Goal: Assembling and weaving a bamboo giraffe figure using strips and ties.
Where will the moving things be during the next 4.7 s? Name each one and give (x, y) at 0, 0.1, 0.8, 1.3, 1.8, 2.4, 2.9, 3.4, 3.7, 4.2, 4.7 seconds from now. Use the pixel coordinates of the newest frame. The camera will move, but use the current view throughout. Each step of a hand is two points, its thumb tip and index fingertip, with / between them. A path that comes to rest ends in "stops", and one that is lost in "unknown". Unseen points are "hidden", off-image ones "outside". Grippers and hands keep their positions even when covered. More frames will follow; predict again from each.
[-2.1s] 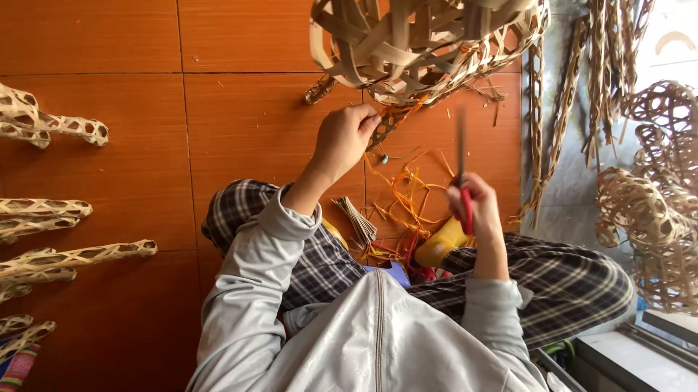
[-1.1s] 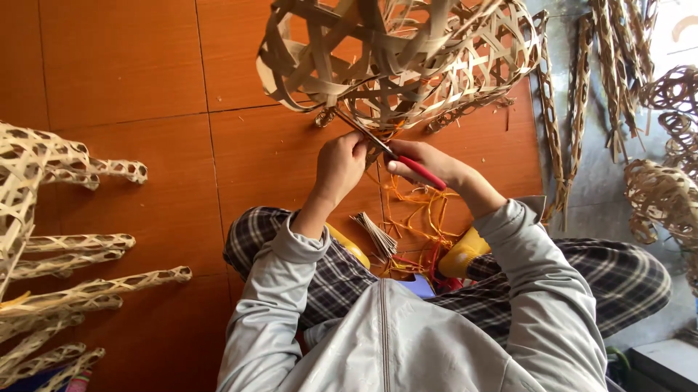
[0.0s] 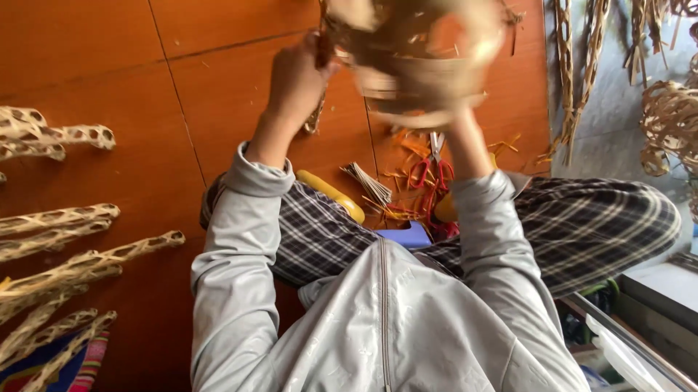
woven bamboo giraffe figure: (409, 44) (433, 38) (394, 62) (380, 46) outside outside (372, 6) (399, 60) (407, 78) (419, 81) (336, 52)
left hand: (334, 60)/(323, 40) (343, 65)/(330, 48) (327, 55)/(303, 24) (318, 64)/(281, 11) (326, 61)/(283, 21) (330, 74)/(287, 28) (338, 73)/(285, 28) (330, 86)/(320, 76) (330, 81)/(321, 71) (331, 91)/(320, 74) (354, 101)/(342, 96)
right hand: (381, 104)/(388, 78) (382, 105)/(388, 79) (383, 90)/(381, 60) (429, 60)/(412, 47) (376, 93)/(381, 62) outside outside (388, 88)/(397, 54) (386, 103)/(395, 70) (405, 134)/(409, 123) (380, 124)/(401, 77)

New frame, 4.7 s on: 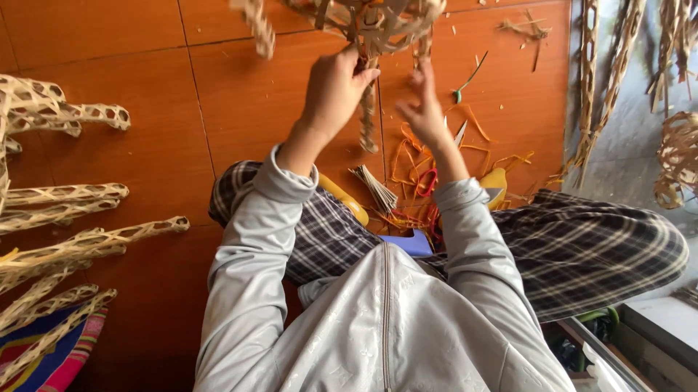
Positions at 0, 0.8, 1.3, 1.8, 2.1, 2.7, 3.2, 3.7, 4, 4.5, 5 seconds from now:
woven bamboo giraffe figure: (365, 20) outside outside outside outside outside outside outside outside outside outside
bundle of short bamboo ties: (376, 188) (376, 188) (369, 178) (396, 137) (393, 146) (368, 178) stops
thin bamboo tie: hidden hidden hidden hidden hidden (456, 150) (402, 130) (405, 114) (413, 108) (412, 97) (406, 105)
left hand: (379, 70)/(368, 63) (365, 47)/(356, 48) (339, 77)/(325, 87) (416, 147)/(415, 126) (419, 155)/(415, 132) (417, 173)/(415, 147) (410, 121)/(409, 121) (399, 93)/(395, 83) (375, 55)/(367, 34) (387, 52)/(387, 57) (390, 49)/(384, 59)
right hand: (399, 102)/(426, 55) (417, 154)/(419, 155) (375, 186)/(377, 180) (398, 159)/(394, 148) (450, 137)/(454, 129) (491, 129)/(491, 131) (411, 143)/(405, 137) (409, 144)/(408, 139) (415, 140)/(414, 137) (414, 133)/(413, 130) (411, 134)/(411, 130)

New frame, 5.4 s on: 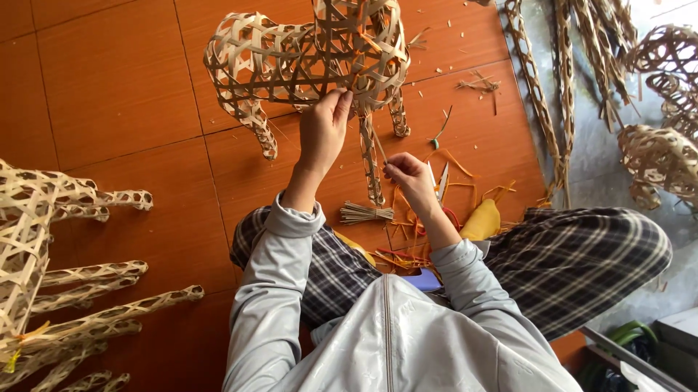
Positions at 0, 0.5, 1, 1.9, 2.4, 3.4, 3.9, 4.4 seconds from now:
woven bamboo giraffe figure: (322, 60) (321, 59) (319, 60) (317, 66) (338, 75) stops
left hand: (350, 93)/(349, 98) (350, 93)/(348, 96) (350, 95)/(348, 98) (353, 100)/(351, 105) (367, 113)/(362, 126) (382, 114)/(363, 93) (384, 112)/(365, 104) (382, 108)/(364, 109)
right hand: (388, 166)/(386, 164) (391, 166)/(390, 164) (390, 167)/(387, 165) (389, 165)/(386, 164) (385, 155)/(387, 153) (388, 154)/(390, 150) (382, 164)/(386, 156) (380, 167)/(384, 157)

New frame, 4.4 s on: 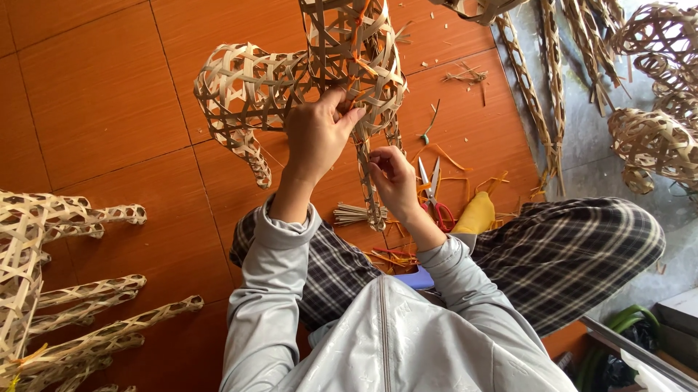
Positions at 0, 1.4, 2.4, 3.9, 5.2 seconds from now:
woven bamboo giraffe figure: (316, 74) (310, 73) (296, 81) (296, 75) (291, 69)
thin bamboo tie: (365, 144) (361, 130) hidden hidden hidden
thin bamboo tie: hidden hidden hidden (403, 167) (355, 107)
left hand: (365, 107)/(347, 109) (362, 105)/(347, 111) (325, 99)/(323, 92) (383, 212)/(386, 196) (331, 89)/(318, 71)
right hand: (370, 165)/(373, 155) (372, 135)/(380, 133) (379, 216)/(381, 217) (438, 179)/(438, 175) (377, 116)/(375, 111)

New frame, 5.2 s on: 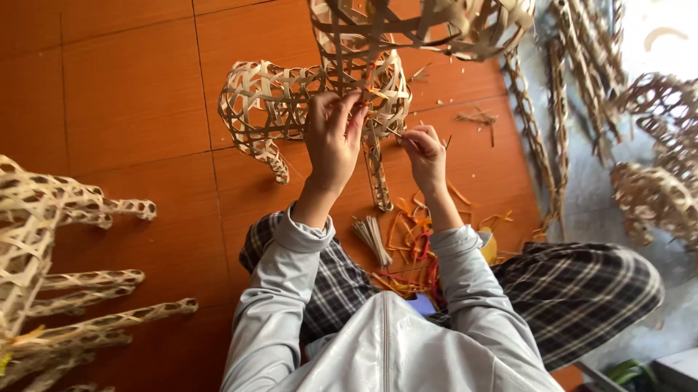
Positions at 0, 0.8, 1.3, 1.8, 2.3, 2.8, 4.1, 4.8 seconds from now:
woven bamboo giraffe figure: (327, 87) (325, 97) (320, 91) (320, 92) (318, 92) (315, 97) stops
left hand: (367, 108)/(357, 91) (365, 112)/(356, 103) (363, 107)/(352, 95) (364, 109)/(354, 106) (364, 118)/(352, 97) (366, 115)/(354, 109) (364, 116)/(349, 93) (364, 118)/(352, 99)
right hand: (402, 139)/(401, 135) (398, 138)/(397, 134) (396, 141)/(394, 136) (396, 144)/(394, 139) (398, 139)/(395, 132) (402, 131)/(398, 126) (396, 126)/(399, 118) (382, 128)/(379, 116)

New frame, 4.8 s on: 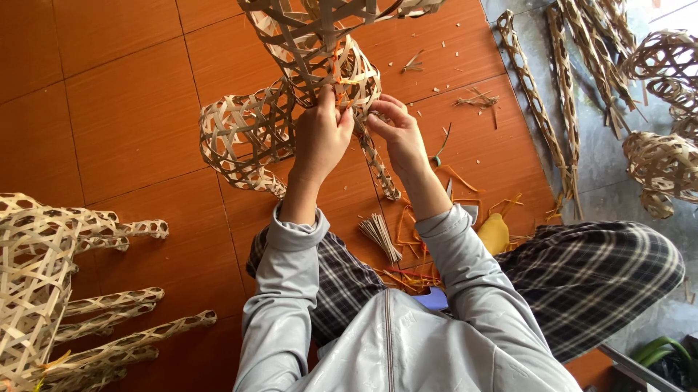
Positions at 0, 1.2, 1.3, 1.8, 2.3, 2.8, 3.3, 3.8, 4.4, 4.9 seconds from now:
thin bamboo tie: (362, 111) (358, 115) (358, 116) (360, 118) (359, 119) (369, 124) (364, 123) (364, 122) stops
left hand: (350, 109)/(336, 92) (349, 115)/(332, 91) (351, 116)/(334, 93) (359, 115)/(326, 87) (347, 117)/(321, 86) (350, 117)/(325, 84) (343, 116)/(334, 95) (340, 118)/(326, 87) (343, 115)/(330, 92) (346, 113)/(334, 93)
right hand: (370, 117)/(367, 106) (371, 118)/(359, 109) (373, 117)/(361, 110) (368, 120)/(355, 117) (366, 123)/(352, 118) (383, 128)/(384, 122) (381, 129)/(383, 125) (386, 127)/(387, 125) stops

